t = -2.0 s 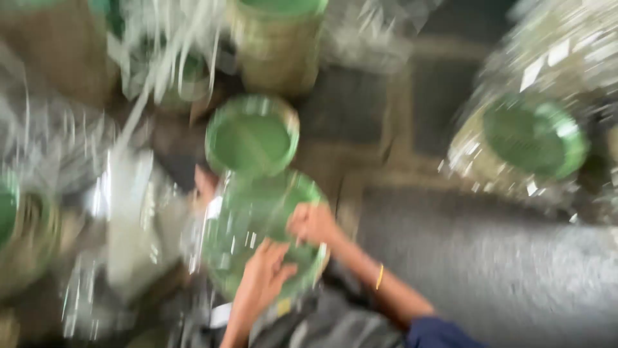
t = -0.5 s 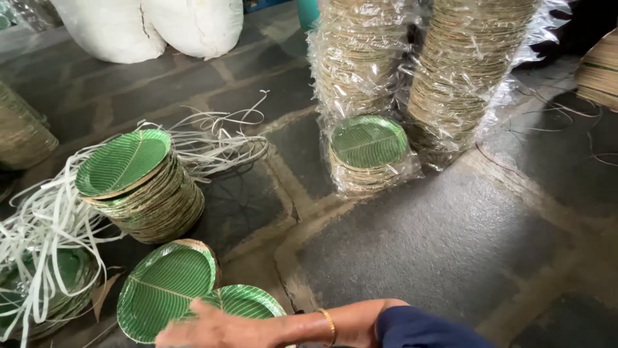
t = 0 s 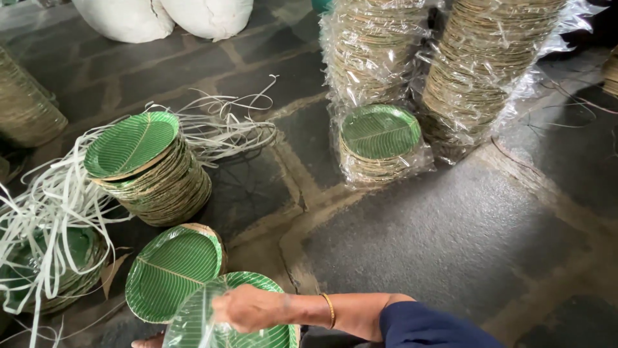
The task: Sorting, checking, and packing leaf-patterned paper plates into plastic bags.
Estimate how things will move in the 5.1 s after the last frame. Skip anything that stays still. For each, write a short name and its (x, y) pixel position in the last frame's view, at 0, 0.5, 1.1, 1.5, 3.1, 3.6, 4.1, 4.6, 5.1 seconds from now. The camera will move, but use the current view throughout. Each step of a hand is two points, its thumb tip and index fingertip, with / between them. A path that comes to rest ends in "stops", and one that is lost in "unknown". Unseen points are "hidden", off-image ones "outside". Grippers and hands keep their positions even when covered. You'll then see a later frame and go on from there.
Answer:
bundle of green leaf-patterned plates: (249, 319) (249, 319) (249, 319) (159, 331) (249, 264) (273, 192) (346, 128) hidden hidden
clear plastic bag: (198, 319) (159, 336) (148, 280) (144, 295) (252, 268) (267, 197) (347, 130) hidden hidden
small bunch of green leaf-patterned plates: (174, 274) (174, 274) (174, 274) (174, 274) (174, 274) (174, 274) (174, 274) (174, 274) (168, 212)
right hand: (232, 325)/(220, 327) (208, 273)/(209, 270) (209, 258)/(197, 253) (222, 254)/(212, 254) (291, 235)/(292, 227) (331, 188)/(319, 188) (341, 154)/(340, 160) (218, 301)/(214, 303) (227, 326)/(221, 326)

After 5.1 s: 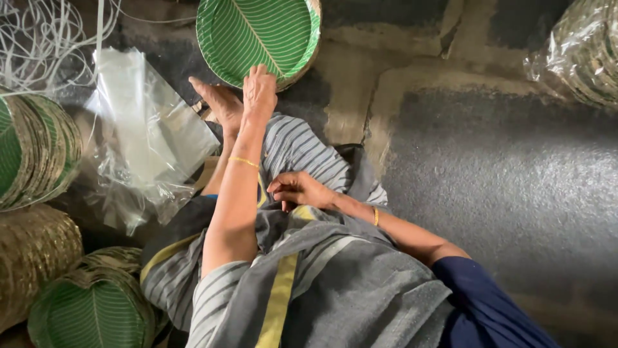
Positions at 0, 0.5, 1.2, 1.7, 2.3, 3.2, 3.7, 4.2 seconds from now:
small bunch of green leaf-patterned plates: (258, 34) (138, 83) (200, 231) (261, 206) (305, 187) (296, 192) (261, 205) (269, 192)
green leaf-patterned plate: hidden hidden (229, 177) (313, 193) (120, 331) outside stops
left hand: (261, 87)/(262, 84) (83, 113)/(91, 133) (238, 261)/(229, 254) (267, 280)/(263, 280) outside unknown
right hand: (276, 198)/(270, 194) (275, 200)/(269, 196) (225, 265)/(209, 202) unknown

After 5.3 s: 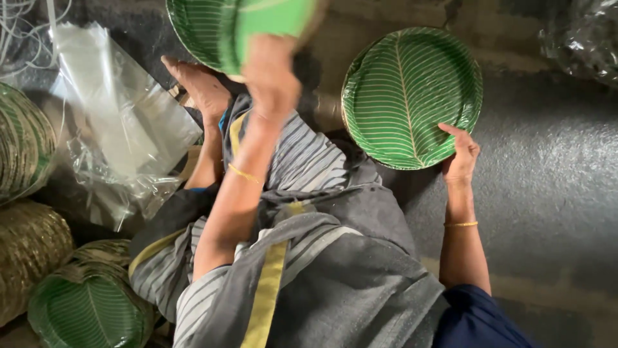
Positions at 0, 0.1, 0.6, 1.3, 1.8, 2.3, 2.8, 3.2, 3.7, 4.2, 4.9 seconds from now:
small bunch of green leaf-patterned plates: (412, 98) (417, 109) (422, 95) (420, 103) (416, 104) (412, 105) (414, 106) (420, 103) (414, 106) (414, 111) (420, 103)
green leaf-patterned plate: (268, 24) (380, 42) (408, 112) (408, 116) (405, 116) (402, 117) (404, 118) (411, 114) (405, 116) (406, 121) (413, 110)
few green leaf-patterned plates: hidden (235, 21) (239, 11) (160, 16) (231, 21) (230, 24) (99, 26) (218, 5) (227, 19) (179, 22) outside
left hand: (293, 63)/(296, 49) (352, 120)/(355, 112) (268, 68)/(263, 61) outside/(130, 12) (265, 44)/(251, 45) (256, 68)/(259, 56) (29, 7)/outside (187, 30)/(166, 11) (214, 42)/(204, 24) (164, 23)/(162, 2) (166, 35)/(196, 20)
right hand: (458, 135)/(448, 127) (472, 132)/(458, 122) (488, 136)/(462, 129) (458, 144)/(455, 142) (463, 145)/(452, 148) (453, 148)/(450, 148) (449, 150)/(456, 143) (477, 144)/(453, 148) (466, 142)/(452, 150) (458, 148)/(453, 150) (483, 140)/(457, 140)

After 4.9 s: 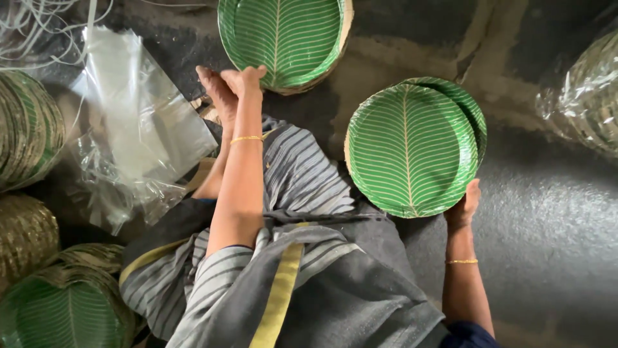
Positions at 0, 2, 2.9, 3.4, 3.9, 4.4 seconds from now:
small bunch of green leaf-patterned plates: (419, 145) (459, 117) (544, 154) (572, 166) (545, 147) (523, 131)
green leaf-patterned plate: (412, 151) (460, 124) (531, 158) (559, 169) (534, 148) (514, 131)
few green leaf-patterned plates: (282, 34) outside stops
tall stack of green plates: hidden hidden outside outside outside (330, 34)
green leaf-patterned plate: hidden hidden hidden hidden outside (319, 1)
left hand: (204, 72)/(230, 62) (212, 305)/(205, 304) (361, 45)/(359, 17) (354, 46)/(350, 6) (345, 71)/(339, 48) (334, 141)/(326, 117)
right hand: (477, 181)/(453, 180) (518, 155)/(498, 143) (553, 214)/(566, 209) (566, 223)/(592, 218) unknown

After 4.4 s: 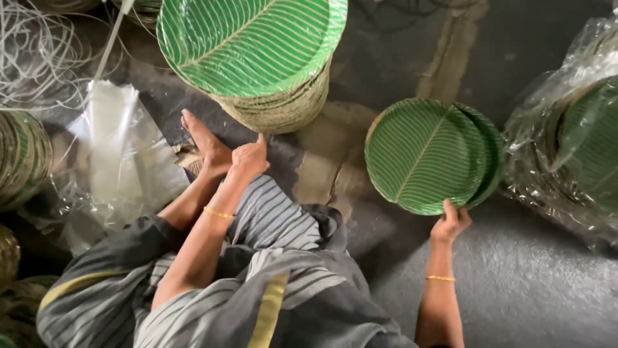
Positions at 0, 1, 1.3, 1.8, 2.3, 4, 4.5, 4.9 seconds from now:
small bunch of green leaf-patterned plates: (433, 157) (386, 165) (383, 166) (385, 160) (384, 145) (391, 166) (378, 179) (377, 185)
green leaf-patterned plate: (426, 157) (379, 167) (376, 169) (378, 163) (379, 147) (386, 172) (374, 181) (372, 188)
tall stack of green plates: (263, 63) (262, 90) stops
green leaf-patterned plate: (251, 34) outside (236, 10) (165, 154) (192, 172) outside hidden hidden
few green plates with brown backs: hidden hidden hidden hidden hidden hidden (237, 72) (251, 55)
left hand: (269, 161)/(261, 138) (257, 34)/(255, 26) (237, 50)/(245, 43) (185, 207)/(190, 201) (224, 220)/(217, 218) outside (144, 165)/(134, 151) (248, 93)/(247, 87)
right hand: (451, 200)/(454, 192) (419, 193)/(419, 187) (416, 195)/(417, 189) (416, 187)/(416, 186) (413, 178)/(409, 168) (411, 194)/(409, 183) (413, 207)/(412, 200) (414, 212)/(409, 208)

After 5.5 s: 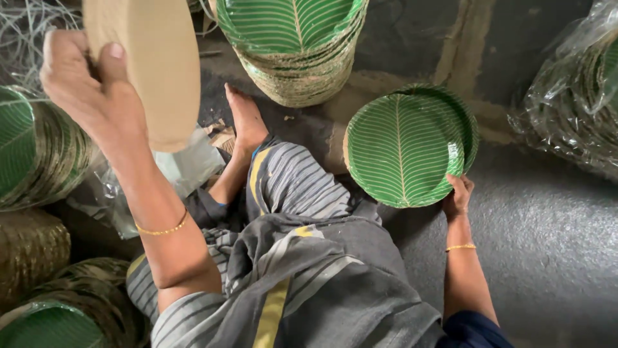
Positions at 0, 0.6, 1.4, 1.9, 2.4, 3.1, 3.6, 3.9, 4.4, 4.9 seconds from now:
small bunch of green leaf-patterned plates: (411, 147) (409, 146) (402, 150) (401, 129) (411, 133) (425, 139) (425, 136) (425, 137) (425, 136) (412, 121)
green leaf-patterned plate: (405, 151) (403, 149) (395, 155) (398, 133) (406, 137) (417, 141) (416, 140) (416, 141) (416, 138) (404, 125)
few green plates with brown backs: (150, 63) (225, 26) (153, 44) (64, 242) outside hidden hidden hidden hidden hidden
bunch of green plates with brown backs: hidden hidden hidden hidden hidden (290, 33) (289, 29) (276, 37) (286, 52) (210, 128)
left hand: (113, 64)/(98, 65) (274, 55)/(279, 37) (78, 15)/(23, 15) unknown
right hand: (452, 175)/(445, 169) (450, 174)/(443, 168) (442, 178)/(435, 172) (424, 156)/(420, 151) unknown

